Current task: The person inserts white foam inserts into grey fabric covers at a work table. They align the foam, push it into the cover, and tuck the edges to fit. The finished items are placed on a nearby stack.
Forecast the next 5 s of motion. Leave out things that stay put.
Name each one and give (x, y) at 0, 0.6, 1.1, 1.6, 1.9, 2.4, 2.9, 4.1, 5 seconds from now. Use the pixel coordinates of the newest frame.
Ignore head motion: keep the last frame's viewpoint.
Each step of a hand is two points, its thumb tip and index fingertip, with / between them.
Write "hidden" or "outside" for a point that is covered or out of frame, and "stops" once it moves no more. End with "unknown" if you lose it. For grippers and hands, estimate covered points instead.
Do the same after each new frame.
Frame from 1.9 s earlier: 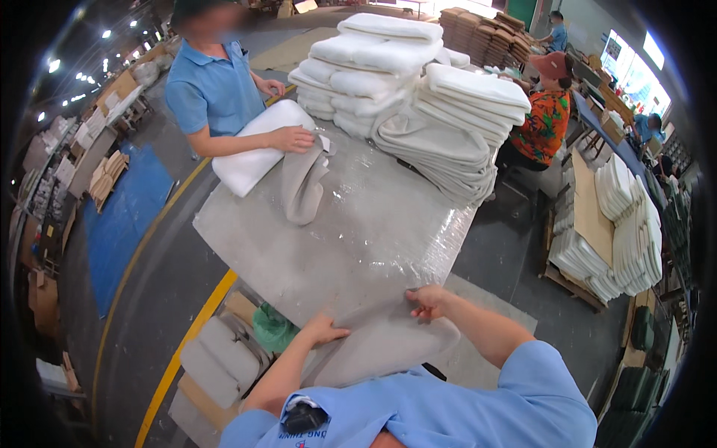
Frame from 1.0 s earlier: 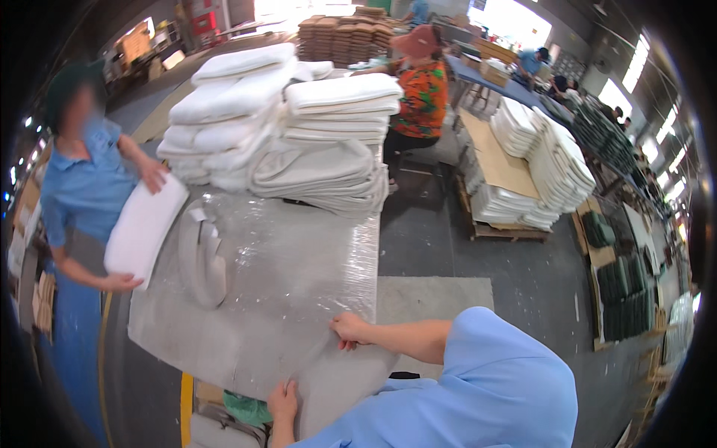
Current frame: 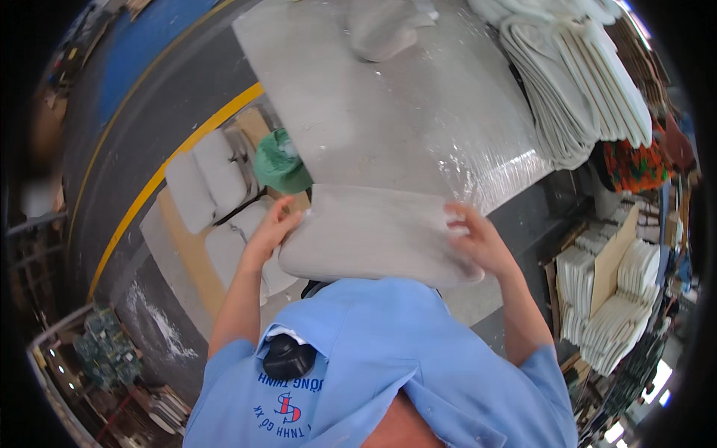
grey fabric-covered cushion: (379, 233) (366, 194) (393, 121) (397, 233) (390, 232) (392, 238) (388, 234) (413, 186) (412, 191)
left hand: (300, 210)/(297, 202) (276, 178)/(300, 174) (377, 90)/(392, 108) (394, 199)/(382, 193) (397, 181)/(384, 180) (400, 187)/(386, 186) (315, 246)/(289, 211) (323, 249)/(282, 185) (337, 227)/(305, 183)
right hand: (449, 241)/(447, 210) (422, 234)/(429, 199) (417, 231)/(428, 182) (465, 223)/(474, 207) (421, 199)/(426, 185) (415, 186)/(423, 187) (458, 234)/(479, 210) (547, 164)/(514, 153) (544, 176)/(525, 175)

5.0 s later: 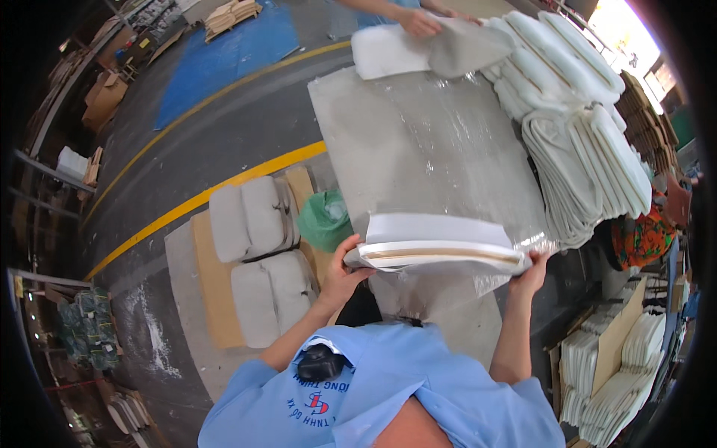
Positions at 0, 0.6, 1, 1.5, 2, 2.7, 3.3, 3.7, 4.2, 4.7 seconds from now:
grey fabric-covered cushion: (439, 255) (432, 227) (426, 230) (420, 236) (419, 230) (428, 244) (422, 229) (412, 209) (406, 207) (409, 219)
left hand: (375, 273)/(358, 233) (399, 109)/(423, 127) (420, 128)/(431, 137) (424, 152)/(417, 141) (411, 146)/(411, 152) (403, 190)/(422, 201) (409, 150)/(422, 163) (409, 133)/(418, 154) (407, 128)/(413, 149) (420, 133)/(421, 148)
right hand: (549, 251)/(533, 250) (448, 296)/(441, 303) (427, 272)/(425, 279) (426, 153)/(422, 143) (420, 147)/(419, 143) (435, 156)/(430, 161) (428, 160)/(424, 166) (415, 154)/(413, 162) (404, 156)/(403, 162) (410, 158)/(409, 157)

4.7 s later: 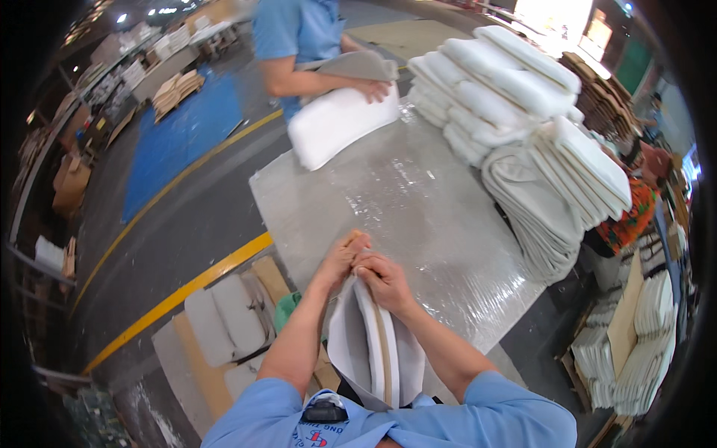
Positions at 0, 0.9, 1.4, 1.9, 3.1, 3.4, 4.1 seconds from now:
grey fabric-covered cushion: (373, 334) (356, 325) (424, 320) (423, 325) (424, 336) (435, 337) (455, 324)
left hand: (364, 233)/(368, 247) (297, 378)/(290, 347) (410, 400)/(405, 355) (473, 273)/(481, 255) (470, 272)/(472, 276) (472, 262)/(473, 267) (376, 386)/(382, 375)
right hand: (358, 270)/(357, 269) (486, 302)/(460, 305) (493, 252)/(486, 246) (489, 275)/(484, 277) (461, 298)/(462, 306) (479, 244)/(469, 246) (496, 245)/(471, 252)

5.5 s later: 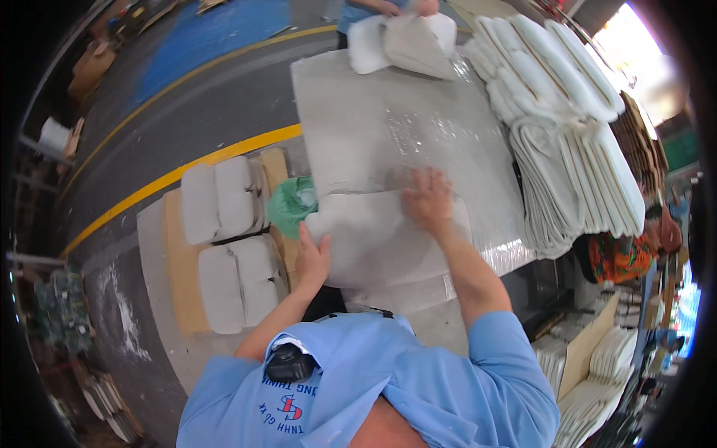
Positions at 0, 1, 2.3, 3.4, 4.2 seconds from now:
grey fabric-covered cushion: (387, 237) (364, 251) (251, 283) stops
left hand: (329, 237)/(298, 222) (290, 290)/(294, 283) (256, 402)/(263, 401) (388, 308)/(388, 302) (488, 250)/(488, 245)
right hand: (407, 190)/(417, 166) (403, 246)/(410, 228) (304, 314)/(318, 289) (475, 351)/(476, 349) (632, 245)/(629, 243)

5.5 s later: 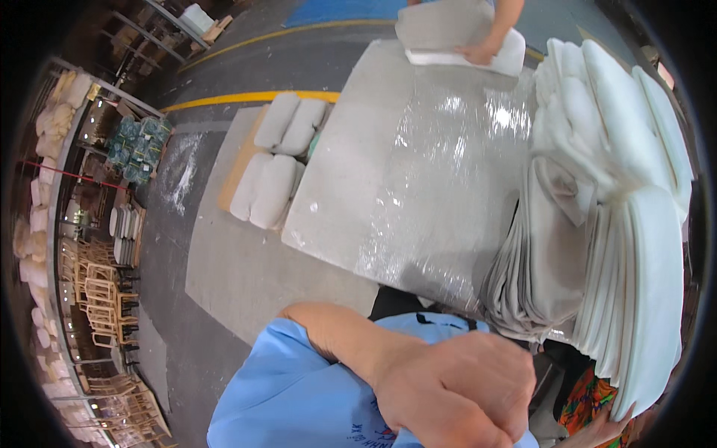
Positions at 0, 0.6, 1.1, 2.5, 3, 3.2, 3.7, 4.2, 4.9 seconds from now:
white foam insert: (652, 297) (421, 225) (386, 229) (372, 226) (369, 223) (372, 226) (361, 222) (353, 230) (343, 223)
grey fabric cover: (553, 241) (553, 241) (553, 241) (553, 241) (560, 237) (560, 235) (525, 216) (518, 224) (493, 218)
left hand: outside (298, 173)/(310, 165) (317, 191)/(321, 193) (309, 158)/(316, 157) (361, 236)/(376, 209) (359, 235)/(375, 211) (356, 235)/(370, 210) (357, 247)/(370, 221) (374, 182)/(390, 170)
right hand: (625, 391)/(639, 388) (471, 297)/(484, 281) (455, 290)/(461, 290) (454, 259)/(444, 258) (522, 206)/(526, 210) (534, 180)/(539, 185) (462, 202)/(462, 197) (469, 215)/(479, 213) (410, 225)/(408, 217)

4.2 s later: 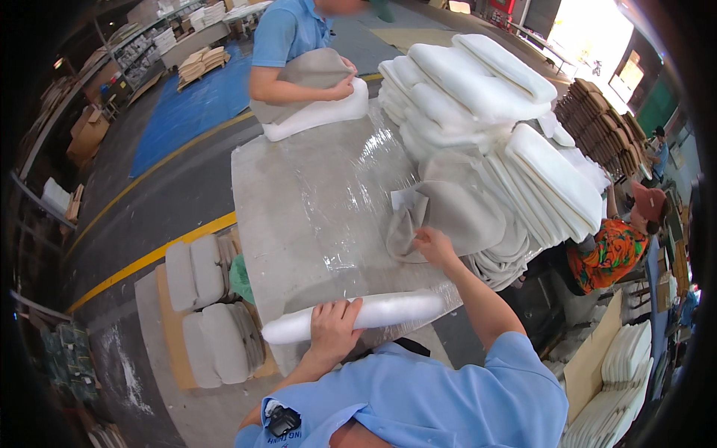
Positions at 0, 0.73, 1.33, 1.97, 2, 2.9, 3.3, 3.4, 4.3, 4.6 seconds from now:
grey fabric cover: (446, 220) (436, 228) (392, 248) (340, 254) (340, 246) (342, 241) (356, 261) (352, 261) (337, 262) (366, 247)
left hand: (362, 328)/(360, 300) (349, 267)/(351, 250) (367, 259)/(365, 268) (308, 242)/(317, 221) (303, 238)/(310, 214) (314, 241)/(320, 226) (352, 259)/(353, 243) (348, 260)/(348, 243) (372, 266)/(379, 250) (372, 250)/(371, 236)
right hand: (413, 242)/(417, 234) (388, 280)/(384, 275) (378, 309)/(369, 304) (363, 247)/(357, 225) (363, 251)/(360, 223) (381, 244)/(366, 224) (360, 240)/(367, 248) (361, 239)/(365, 246) (364, 233)/(364, 226) (401, 197)/(403, 200)

